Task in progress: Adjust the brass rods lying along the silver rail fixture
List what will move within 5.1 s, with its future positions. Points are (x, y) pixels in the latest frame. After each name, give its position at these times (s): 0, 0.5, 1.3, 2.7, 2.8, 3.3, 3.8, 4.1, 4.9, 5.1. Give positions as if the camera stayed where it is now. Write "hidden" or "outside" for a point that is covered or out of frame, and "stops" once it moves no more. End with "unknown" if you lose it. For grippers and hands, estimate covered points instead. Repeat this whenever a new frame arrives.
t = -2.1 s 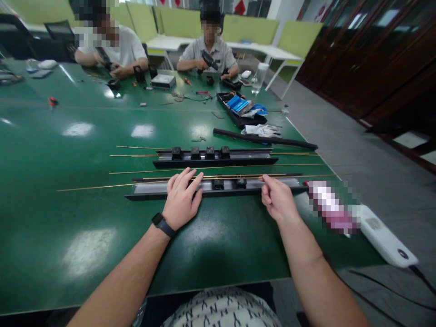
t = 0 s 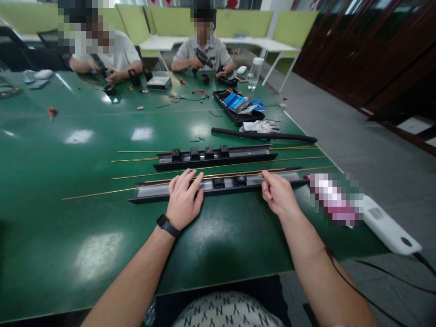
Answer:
thin brass rod: (181, 183) (183, 181) (188, 180) (184, 182) (185, 182) (187, 181) (186, 182) (188, 181) (194, 180) (195, 179)

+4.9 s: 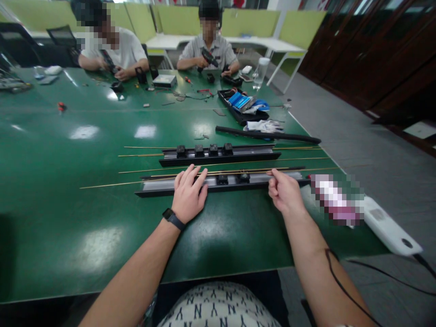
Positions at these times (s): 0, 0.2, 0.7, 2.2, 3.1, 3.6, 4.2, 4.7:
thin brass rod: (198, 176) (200, 176) (203, 175) (209, 175) (214, 174) (217, 174) (219, 173) (221, 173)

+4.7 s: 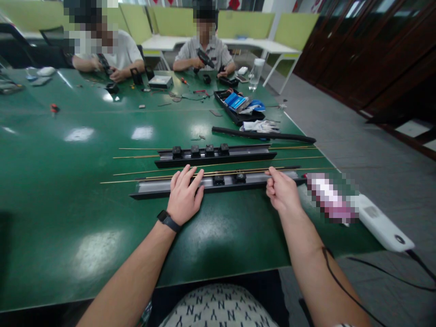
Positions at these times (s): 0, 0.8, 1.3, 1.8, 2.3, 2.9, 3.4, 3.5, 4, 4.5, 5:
thin brass rod: (217, 174) (218, 173) (219, 174) (221, 173) (221, 174) (219, 174) (220, 173) (219, 173) (225, 173) (225, 172) (230, 172)

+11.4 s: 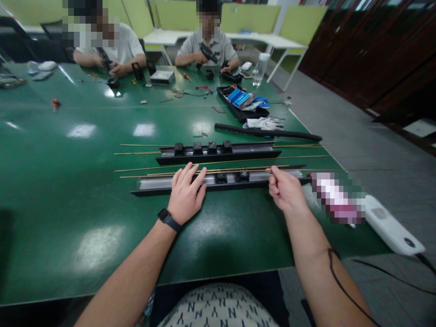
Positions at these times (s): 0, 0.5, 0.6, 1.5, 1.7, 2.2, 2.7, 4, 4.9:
thin brass rod: (240, 170) (241, 169) (242, 169) (244, 170) (244, 170) (245, 170) (248, 169) stops

